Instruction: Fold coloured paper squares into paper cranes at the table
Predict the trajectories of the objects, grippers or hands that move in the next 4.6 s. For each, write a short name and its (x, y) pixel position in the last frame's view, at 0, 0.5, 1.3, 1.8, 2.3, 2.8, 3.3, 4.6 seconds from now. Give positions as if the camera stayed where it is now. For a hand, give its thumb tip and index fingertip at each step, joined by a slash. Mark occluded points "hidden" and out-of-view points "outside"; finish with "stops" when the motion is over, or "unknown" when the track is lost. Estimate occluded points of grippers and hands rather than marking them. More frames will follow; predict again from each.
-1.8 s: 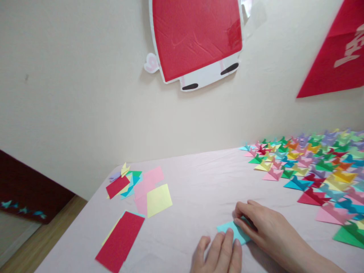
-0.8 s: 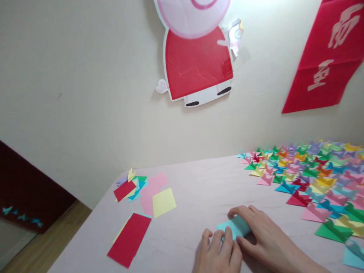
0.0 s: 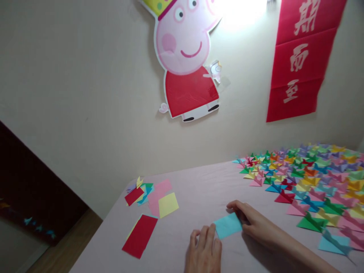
light blue origami paper: (228, 226) (227, 222) (209, 201) (212, 202) (209, 202) (209, 198) (212, 191) (217, 204)
left hand: (224, 249)/(217, 243) (227, 233)/(221, 217) (205, 192)/(200, 188) (214, 202)/(204, 186) (214, 201)/(208, 198) (210, 196)/(203, 194) (211, 198)/(214, 206) (215, 200)/(215, 204)
right hand: (246, 229)/(228, 213) (231, 216)/(233, 219) (218, 199)/(214, 199) (221, 196)/(218, 198) (216, 200)/(214, 203) (218, 197)/(219, 202) (218, 203)/(215, 203) (217, 198)/(219, 203)

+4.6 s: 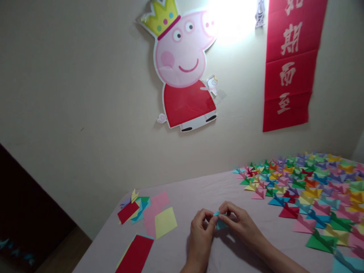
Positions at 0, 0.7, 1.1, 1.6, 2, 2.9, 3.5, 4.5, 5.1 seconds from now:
light blue origami paper: (219, 221) (218, 225) (212, 220) (213, 214) (224, 215) (228, 238) (226, 238) stops
left hand: (217, 216)/(216, 221) (215, 215)/(215, 221) (215, 215)/(214, 221) (215, 215)/(216, 222) (220, 223)/(220, 230) (219, 255)/(229, 241) (224, 265)/(229, 252) (232, 263)/(231, 248) (232, 258)/(231, 242)
right hand: (219, 214)/(221, 220) (218, 215)/(219, 221) (217, 215)/(219, 220) (217, 213)/(220, 218) (221, 207)/(224, 214) (241, 238)/(235, 240) (231, 232)/(234, 240) (231, 232)/(234, 237) (234, 235)/(232, 235)

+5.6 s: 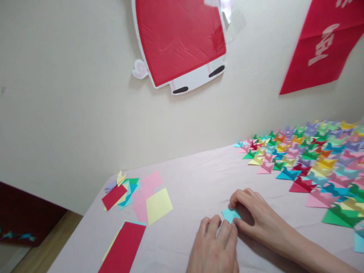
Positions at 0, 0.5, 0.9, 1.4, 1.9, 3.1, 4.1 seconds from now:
light blue origami paper: (230, 217) (233, 219) (234, 223) (236, 225) (237, 230) stops
left hand: (235, 240)/(236, 223) (236, 246)/(236, 225) (238, 251)/(238, 228) (236, 248)/(244, 233) (236, 250)/(242, 238) (226, 233)/(234, 236) (226, 234)/(234, 233)
right hand: (241, 219)/(234, 213) (245, 217)/(234, 212) (251, 212)/(243, 211) (244, 222)/(240, 228) (249, 220)/(240, 218) (243, 223)/(242, 229) (248, 221)/(241, 222)

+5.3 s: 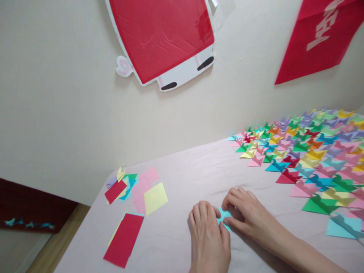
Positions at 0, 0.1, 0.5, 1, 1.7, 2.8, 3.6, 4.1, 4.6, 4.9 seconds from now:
left hand: (215, 226)/(222, 222) (214, 227)/(222, 222) (213, 229)/(222, 222) (211, 226)/(217, 211) (212, 225)/(218, 216) (220, 239)/(225, 226) (222, 240)/(227, 231) (224, 243)/(226, 229) (226, 241)/(227, 228) (225, 239)/(226, 228)
right hand: (230, 216)/(226, 214) (229, 215)/(226, 214) (231, 209)/(226, 213) (230, 205)/(228, 212) (227, 212)/(227, 211) (234, 222)/(236, 231) (230, 216)/(232, 223) (230, 214)/(232, 223) stops

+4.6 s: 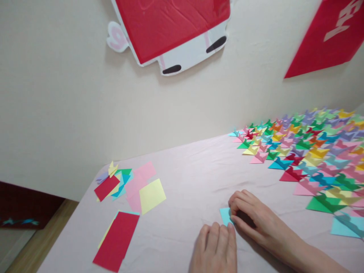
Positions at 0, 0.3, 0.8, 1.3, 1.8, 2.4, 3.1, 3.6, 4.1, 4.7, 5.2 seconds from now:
left hand: (228, 241)/(229, 227) (228, 239)/(228, 227) (229, 241)/(231, 228) (226, 241)/(228, 229) (243, 240)/(234, 218) (226, 231)/(236, 226) (224, 219)/(230, 223) (221, 215)/(226, 219) stops
right hand: (234, 214)/(236, 223) (234, 214)/(234, 221) (236, 220)/(229, 215) (243, 216)/(231, 212) (241, 215)/(237, 222) (243, 222)/(239, 227) (236, 214)/(238, 222) (237, 210)/(237, 217) (239, 211)/(237, 216) (239, 208)/(236, 213) (240, 211)/(234, 214)

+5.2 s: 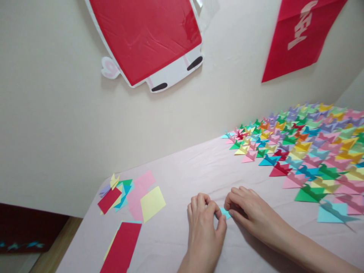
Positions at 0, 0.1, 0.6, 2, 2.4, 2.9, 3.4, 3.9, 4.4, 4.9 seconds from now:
light blue origami paper: (225, 214) (223, 214) (222, 214) (225, 215) (222, 215) (224, 215) (220, 214) (210, 205) (206, 207) (209, 205)
left hand: (217, 217)/(221, 217) (217, 218)/(221, 215) (218, 218)/(222, 215) (216, 219)/(221, 216) (218, 220)/(222, 216) (214, 224)/(220, 215) (218, 222)/(222, 212) (207, 204)/(209, 208) (202, 201)/(202, 205) (205, 206)/(204, 204)
right hand: (234, 210)/(229, 213) (235, 209)/(229, 213) (232, 212)/(225, 211) (240, 214)/(228, 212) (231, 214)/(226, 213) (244, 216)/(228, 213) (229, 212)/(227, 218) (216, 203)/(219, 209) (209, 206)/(213, 212) (213, 205)/(217, 208)

